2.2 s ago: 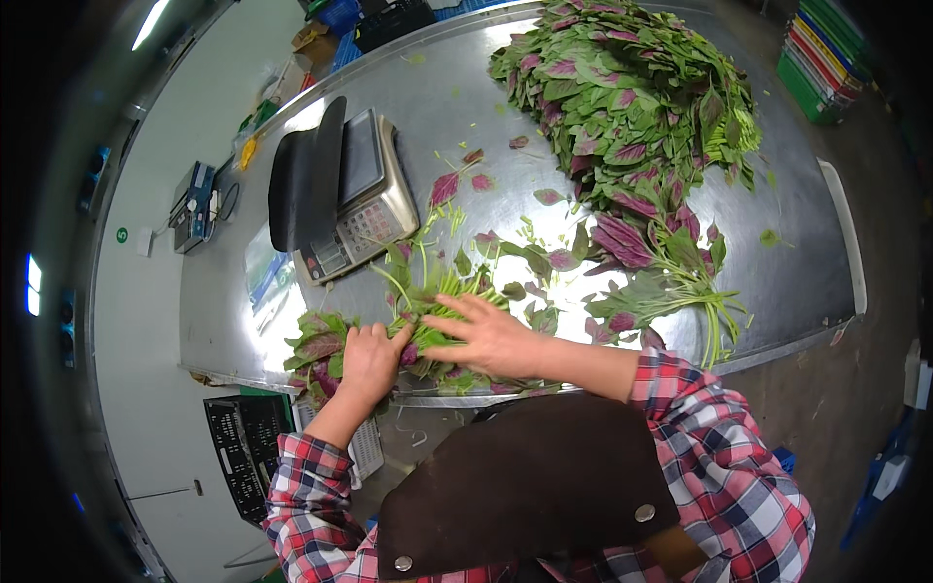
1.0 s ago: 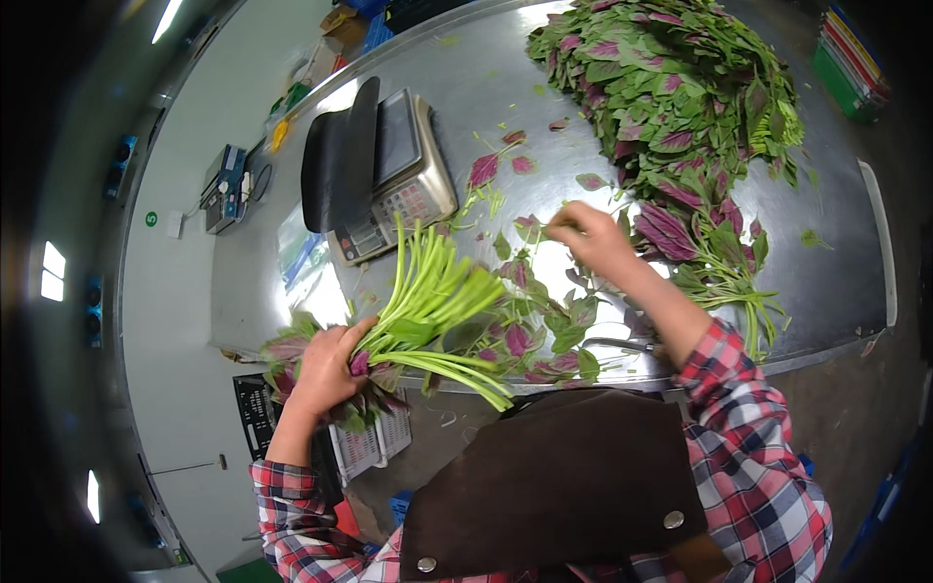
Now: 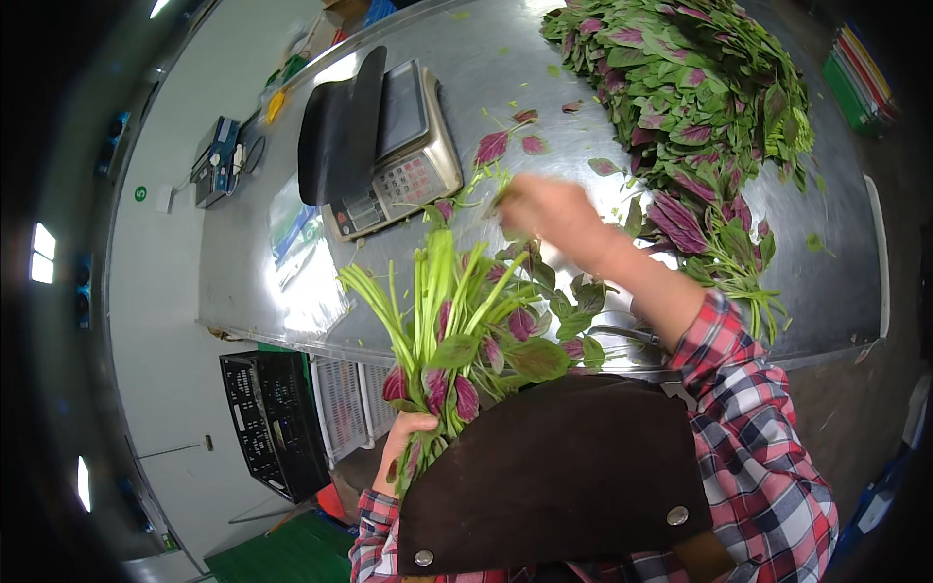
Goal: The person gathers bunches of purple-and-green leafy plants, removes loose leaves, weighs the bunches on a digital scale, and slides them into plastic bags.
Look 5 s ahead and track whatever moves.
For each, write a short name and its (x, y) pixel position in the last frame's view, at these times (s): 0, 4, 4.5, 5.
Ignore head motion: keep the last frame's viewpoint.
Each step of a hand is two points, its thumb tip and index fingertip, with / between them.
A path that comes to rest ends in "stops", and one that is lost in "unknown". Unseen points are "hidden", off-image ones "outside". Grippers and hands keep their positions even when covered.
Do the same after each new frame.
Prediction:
right hand: (509, 214)/(512, 206) (486, 311)/(480, 316) (435, 369)/(454, 369) (531, 208)/(540, 194)

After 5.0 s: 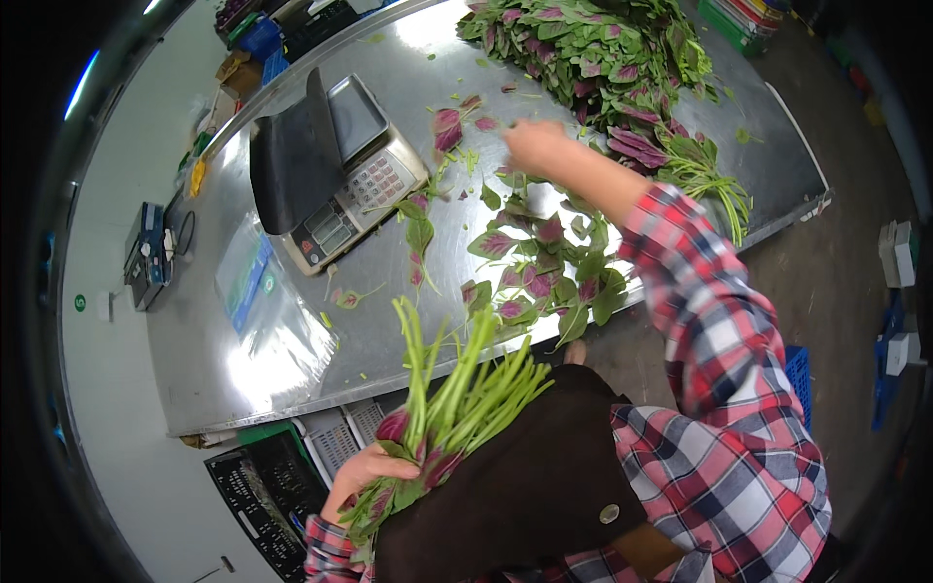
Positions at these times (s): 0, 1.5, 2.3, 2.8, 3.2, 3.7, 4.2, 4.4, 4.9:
bunch of purple-and-green amaranth: hidden (475, 303) (472, 313) (470, 278) (422, 269) (456, 315) stops
right hand: (512, 163)/(515, 152) (520, 386)/(511, 372) (516, 383)/(515, 385) (569, 241)/(587, 244) (467, 334)/(475, 349) (490, 377)/(508, 376) (498, 372)/(504, 364) (501, 432)/(511, 423) (473, 334)/(485, 314)

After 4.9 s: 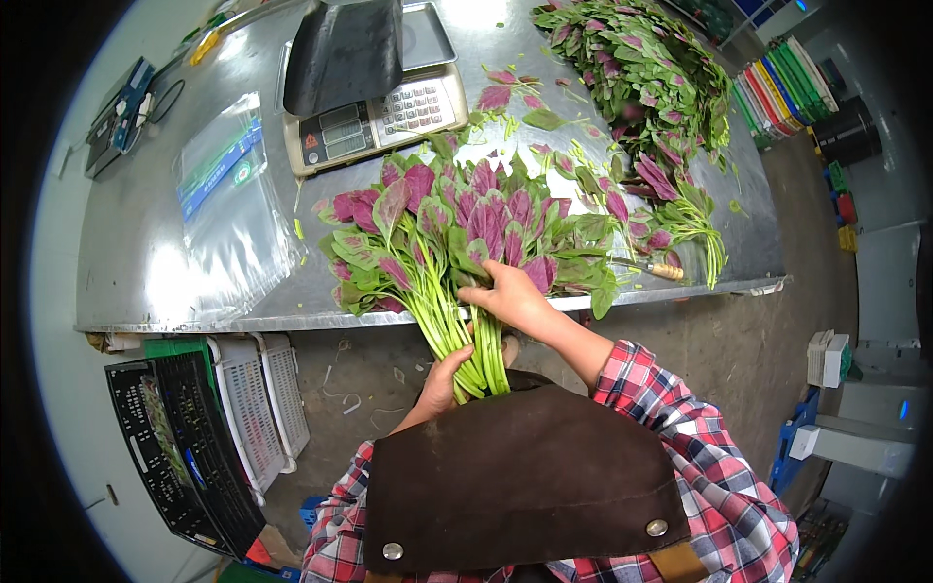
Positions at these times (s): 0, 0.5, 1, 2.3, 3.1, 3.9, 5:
bunch of purple-and-green amaranth: (449, 271) (458, 268) (463, 266) (452, 261) (451, 243) outside (339, 13)
flexible black wrapping sheet: (344, 58) (344, 58) (344, 58) (344, 58) (344, 58) (337, 49) (368, 48)
left hand: (466, 348)/(479, 325) (456, 347)/(485, 355) (485, 348)/(506, 353) (498, 368)/(506, 345) (477, 353)/(481, 338) (307, 89)/(299, 66) (334, 216)/(321, 203)
right hand: (468, 289)/(481, 275) (488, 375)/(477, 376) (513, 319)/(514, 305) (589, 246)/(606, 210) (458, 362)/(454, 333) outside (418, 203)/(417, 184)

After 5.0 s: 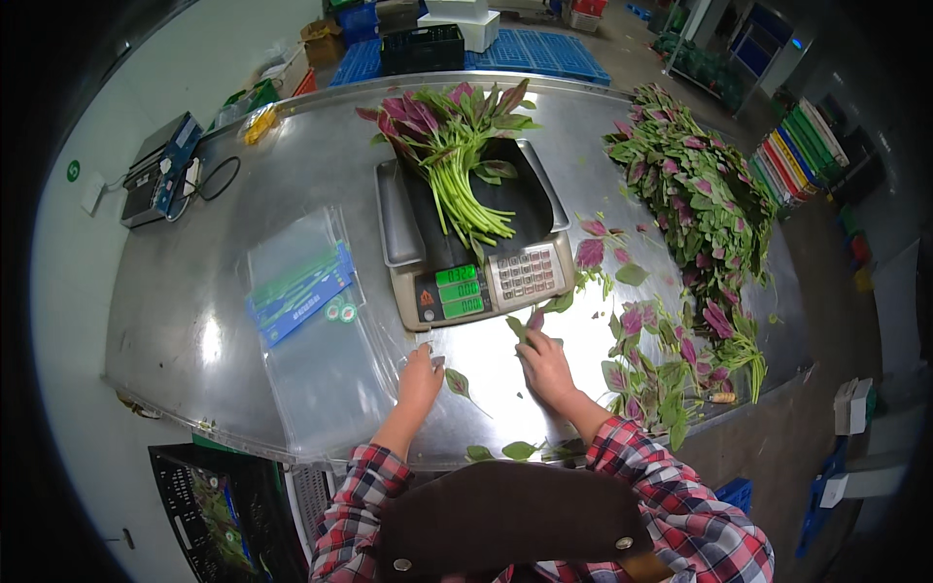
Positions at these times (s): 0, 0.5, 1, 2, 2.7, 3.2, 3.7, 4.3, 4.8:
bunch of purple-and-green amaranth: (449, 153) (449, 153) (463, 149) (523, 401) (524, 401) (516, 404) (517, 395) (517, 410) (557, 408)
flexible black wrapping sheet: (488, 204) (488, 204) (481, 209) (449, 444) (457, 414) (457, 414) (457, 414) (452, 416) (484, 433)
left hand: (442, 365)/(426, 350) (481, 289)/(483, 273) (460, 199)/(452, 168) (449, 372)/(453, 345) (478, 416)/(477, 404) (492, 430)/(491, 407) (484, 422)/(481, 395) (484, 465)/(478, 432) (498, 442)/(493, 433)
right hand: (528, 360)/(528, 343) (559, 284)/(571, 282) (586, 326)/(579, 312) (447, 464)/(437, 438) (524, 443)/(524, 413) (521, 413)/(524, 405) (508, 413)/(510, 408) (649, 412)/(651, 391) (517, 422)/(509, 400)

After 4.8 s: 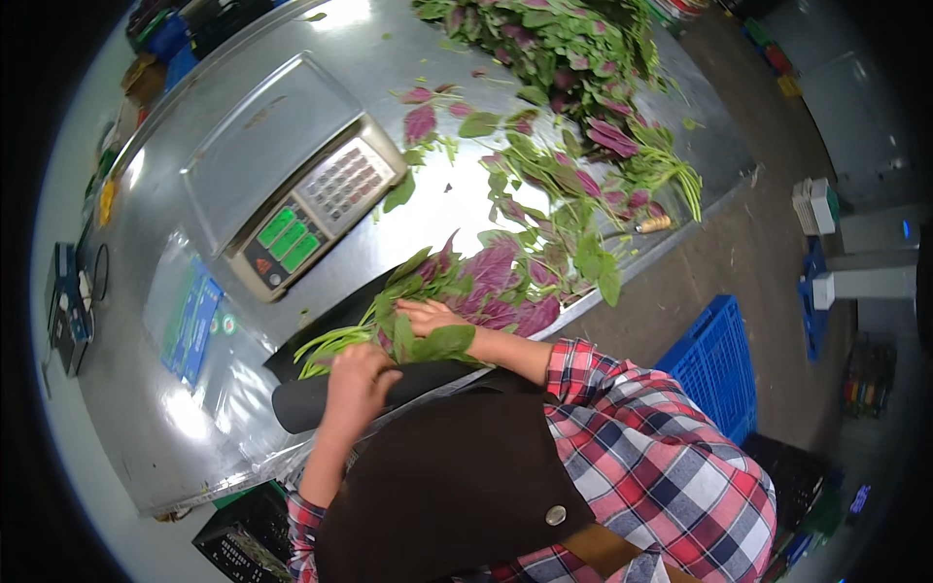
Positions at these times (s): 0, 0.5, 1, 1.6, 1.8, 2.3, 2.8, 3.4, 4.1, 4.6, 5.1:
bunch of purple-and-green amaranth: (437, 313) (426, 323) (438, 362) hidden hidden hidden hidden hidden (342, 377) (300, 442) (208, 510)
flexible black wrapping sheet: (382, 372) (381, 366) (376, 380) (429, 338) (416, 339) (348, 354) (376, 357) (392, 336) (277, 328) (235, 416) (237, 480)
clear plastic bag with blue label: hidden hidden hidden (229, 353) (230, 371) (232, 387) (226, 385) (229, 375) (230, 281) (262, 364) (255, 376)
left hand: (395, 376)/(384, 370) (392, 359)/(383, 345) (383, 390)/(348, 361) (242, 376)/(225, 372) (272, 378)/(270, 379) (278, 388)/(271, 385) (236, 371)/(229, 374) (256, 360)/(256, 359) (293, 416)/(278, 409) (276, 485)/(240, 477) (149, 549)/(116, 493)
right hand: (411, 343)/(393, 324) (389, 304)/(394, 289) (407, 364)/(415, 332) (480, 373)/(501, 324) (467, 369)/(488, 324) (377, 369)/(328, 293) (415, 378)/(398, 321) (432, 364)/(417, 307) (281, 336)/(299, 315) (290, 390)/(308, 366) (105, 363)/(153, 337)

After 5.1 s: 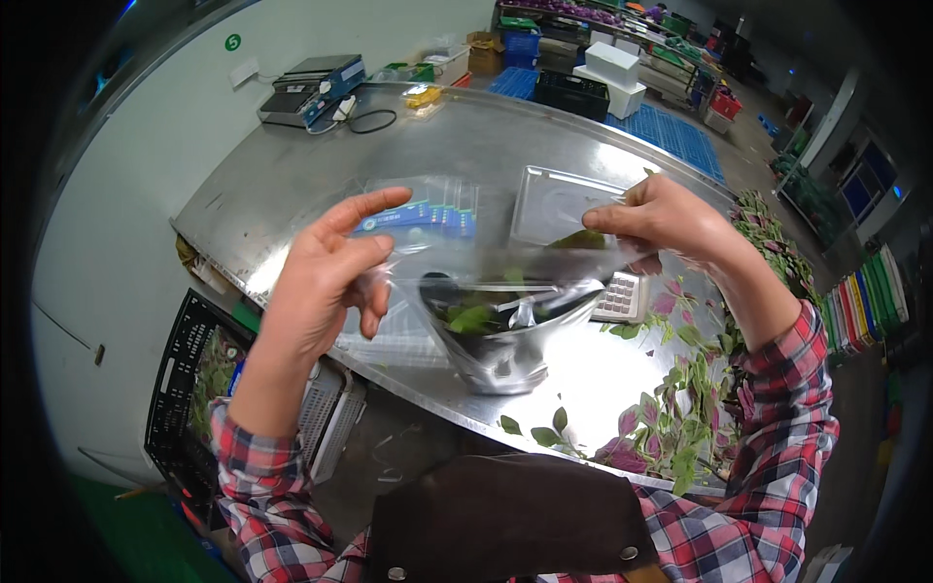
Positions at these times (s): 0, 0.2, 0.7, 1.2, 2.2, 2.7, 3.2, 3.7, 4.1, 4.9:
bunch of purple-and-green amaranth: (499, 313) (516, 288) (526, 314) (505, 331) (440, 282) (429, 349) (432, 368) (421, 372) stops
flexible black wrapping sheet: (503, 332) (516, 326) (533, 321) (614, 116) (599, 245) stops
clear plastic bag with blue label: (503, 313) (520, 308) (531, 314) (520, 281) (432, 265) (434, 371) (447, 410) (433, 407) (424, 411) (426, 410)
left hand: (376, 238)/(389, 193) (424, 297)/(404, 228) (502, 350)/(490, 320) (486, 321)/(484, 298) (244, 220)/(259, 202) (363, 467)/(368, 457) (399, 488)/(411, 493) (393, 485)/(400, 488) (353, 478)/(360, 477) (360, 455)/(351, 429)
right hand: (592, 206)/(630, 246) (606, 226)/(656, 252) (554, 270)/(553, 264) (724, 3)/outside (503, 115)/(483, 121) (528, 441)/(519, 432) (550, 464)/(551, 468) (424, 513)/(423, 508) (659, 538)/(664, 530) (537, 479)/(523, 457)

